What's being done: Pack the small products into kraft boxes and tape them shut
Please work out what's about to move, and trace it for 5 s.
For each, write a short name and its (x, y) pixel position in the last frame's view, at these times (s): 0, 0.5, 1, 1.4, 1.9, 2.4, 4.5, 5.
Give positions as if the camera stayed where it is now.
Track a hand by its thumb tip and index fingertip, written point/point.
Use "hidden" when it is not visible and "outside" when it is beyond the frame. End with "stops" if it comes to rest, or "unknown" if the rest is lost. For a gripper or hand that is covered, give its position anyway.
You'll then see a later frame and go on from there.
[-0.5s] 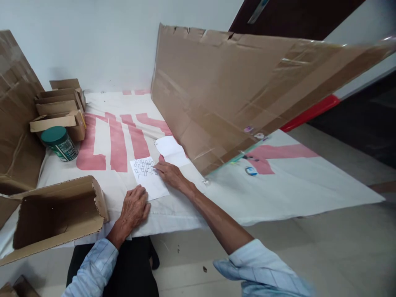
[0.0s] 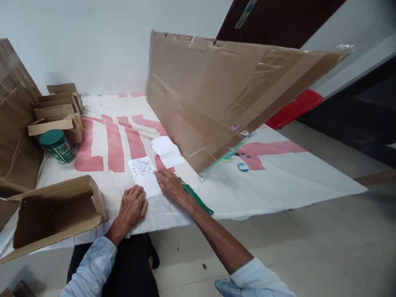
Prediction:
open kraft box: (57, 213) (57, 213) (57, 213) (57, 213) (62, 222) (69, 233) (62, 168) (57, 156)
left hand: (145, 202)/(148, 197) (145, 202)/(148, 196) (145, 200)/(147, 196) (138, 238)/(145, 223) (29, 262)/(3, 250) (45, 257)/(29, 235) (71, 179)/(73, 188) (68, 165)/(68, 173)
right hand: (159, 179)/(153, 177) (158, 179)/(153, 175) (165, 183)/(162, 179) (160, 188)/(155, 183) (95, 237)/(101, 186) (100, 239)/(106, 201) (73, 180)/(81, 162) (117, 212)/(114, 200)

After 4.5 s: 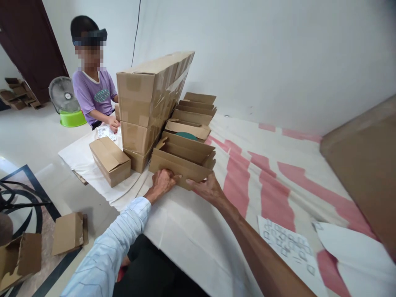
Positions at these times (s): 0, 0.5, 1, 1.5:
open kraft box: (182, 160) (180, 146) stops
left hand: (182, 174)/(174, 182) (182, 160)/(175, 166) (174, 166)/(171, 166) (121, 168)/(121, 162)
right hand: (186, 178)/(197, 165) (217, 249)/(217, 232) (223, 270)/(223, 252) (223, 270)/(223, 254)

